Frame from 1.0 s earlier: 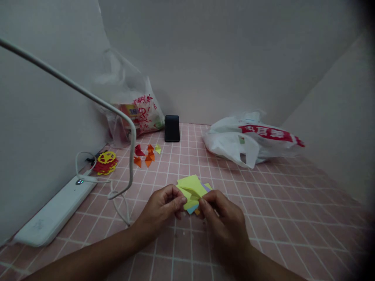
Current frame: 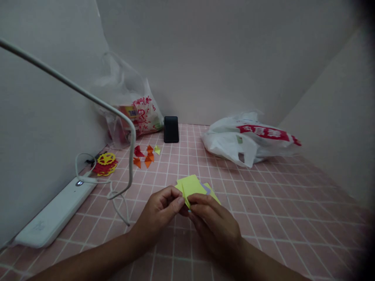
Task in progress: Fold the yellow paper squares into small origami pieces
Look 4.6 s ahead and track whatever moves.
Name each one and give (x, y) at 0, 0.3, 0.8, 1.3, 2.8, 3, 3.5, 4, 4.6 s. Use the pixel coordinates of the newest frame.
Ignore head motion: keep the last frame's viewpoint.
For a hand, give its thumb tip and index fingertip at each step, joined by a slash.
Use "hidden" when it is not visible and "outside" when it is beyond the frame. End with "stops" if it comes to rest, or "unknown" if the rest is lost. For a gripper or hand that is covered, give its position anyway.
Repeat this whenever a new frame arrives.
small folded yellow paper: (186, 198) (190, 201) (190, 200) (189, 211) (189, 206) (189, 205) (189, 202) (189, 203) (191, 208)
left hand: (186, 198)/(187, 206) (185, 208)/(186, 216) (186, 205)/(187, 211) (188, 206)/(187, 206) (185, 204)/(187, 201) (186, 204)/(187, 208) (184, 203)/(187, 209) (189, 205)/(190, 209) (189, 204)/(187, 209)
right hand: (193, 215)/(187, 214) (193, 207)/(192, 211) (193, 205)/(194, 211) (193, 207)/(194, 209) (194, 204)/(194, 211) (194, 205)/(194, 212) (195, 206)/(192, 215) (194, 206)/(191, 213) (191, 203)/(195, 212)

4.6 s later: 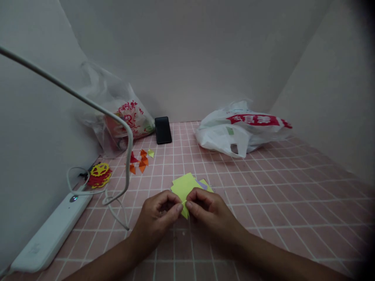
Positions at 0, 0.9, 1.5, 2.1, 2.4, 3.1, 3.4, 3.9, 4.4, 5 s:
small folded yellow paper: (185, 209) (182, 201) (183, 202) (183, 204) (184, 206) (187, 212) (187, 212) (186, 214) stops
left hand: (182, 205)/(182, 211) (181, 197)/(178, 207) (182, 198)/(179, 207) (182, 202)/(179, 197) (183, 204)/(180, 203) (187, 211)/(185, 216) (184, 209)/(184, 212) (184, 209)/(184, 214) (184, 210)/(184, 213) (185, 209)/(181, 211)
right hand: (185, 204)/(190, 213) (185, 206)/(186, 198) (184, 208)/(185, 201) (186, 206)/(187, 204) (187, 207)/(188, 207) (187, 206)/(190, 216) (186, 206)/(190, 214) (183, 206)/(190, 209) (183, 206)/(189, 212) (183, 207)/(189, 213)

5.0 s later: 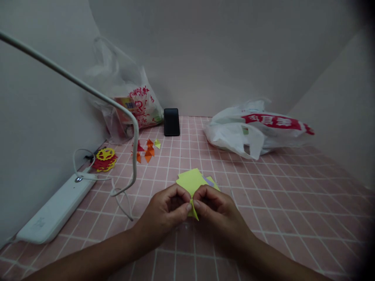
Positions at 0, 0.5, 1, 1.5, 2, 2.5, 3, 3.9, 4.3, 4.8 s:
small folded yellow paper: (193, 210) (191, 214) (191, 217) (187, 208) (191, 196) (192, 197) (192, 199) (190, 198) stops
left hand: (194, 203)/(189, 205) (191, 207)/(188, 203) (195, 211)/(190, 196) (194, 215)/(185, 216) (189, 196)/(185, 204) (191, 197)/(187, 193) (190, 199)/(188, 197) (190, 198)/(184, 194) (190, 195)/(187, 193) (188, 192)/(185, 198)
right hand: (191, 201)/(197, 208) (190, 204)/(193, 211) (190, 203)/(196, 214) (190, 203)/(197, 211) (195, 191)/(196, 207) (192, 194)/(193, 207) (192, 194)/(195, 209) (194, 193)/(194, 212) (193, 198)/(196, 209) (194, 201)/(197, 211)

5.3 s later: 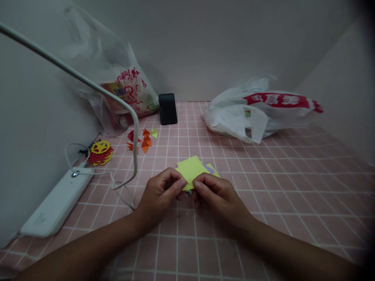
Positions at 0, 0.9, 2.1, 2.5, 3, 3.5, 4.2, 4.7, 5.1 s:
left hand: (186, 181)/(183, 187) (193, 186)/(186, 198) (193, 194)/(186, 200) (193, 191)/(185, 198) (190, 181)/(183, 192) (187, 180)/(183, 191) (190, 183)/(182, 187) (192, 190)/(185, 189) (194, 201)/(187, 189)
right hand: (194, 182)/(195, 196) (194, 187)/(199, 200) (191, 191)/(200, 203) (190, 185)/(196, 195) (187, 190)/(193, 198) (186, 190)/(196, 200) (191, 186)/(193, 192) (188, 189)/(195, 196) (191, 185)/(195, 195)

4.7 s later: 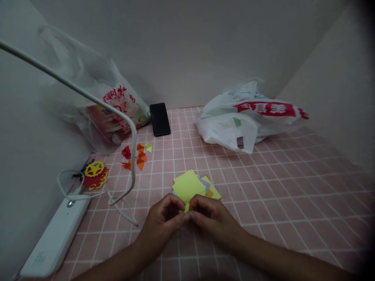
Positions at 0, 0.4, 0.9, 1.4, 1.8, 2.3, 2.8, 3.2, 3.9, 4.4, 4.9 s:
small folded yellow paper: (187, 208) (186, 212) (187, 209) (187, 211) (187, 215) (187, 216) (188, 217) (187, 214) (188, 221) stops
left hand: (190, 214)/(183, 212) (192, 224)/(185, 212) (188, 214)/(185, 211) (185, 213)/(183, 218) (185, 213)/(183, 212) (184, 214)/(184, 217) (182, 217)/(186, 219) (184, 217)/(185, 215) (183, 217)/(185, 218) (183, 219)/(185, 220) (182, 219)/(186, 223)
right hand: (185, 214)/(193, 220) (189, 210)/(193, 219) (188, 211)/(193, 214) (191, 216)/(196, 221) (190, 215)/(193, 220) (188, 215)/(192, 218) (188, 215)/(193, 219) (188, 213)/(192, 218) (188, 218)/(190, 221) (189, 218)/(190, 221) (191, 221)/(191, 225)

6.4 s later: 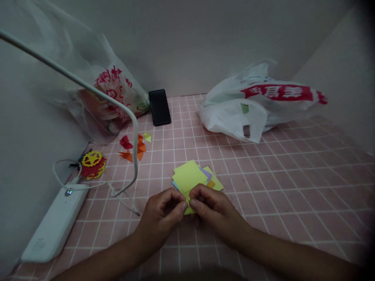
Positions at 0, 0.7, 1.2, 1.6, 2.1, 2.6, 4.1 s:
right hand: (189, 201)/(194, 208) (188, 205)/(192, 210) (187, 207)/(192, 213) (192, 203)/(190, 211) (188, 204)/(196, 214) (188, 206)/(199, 218) (195, 215)/(196, 213)

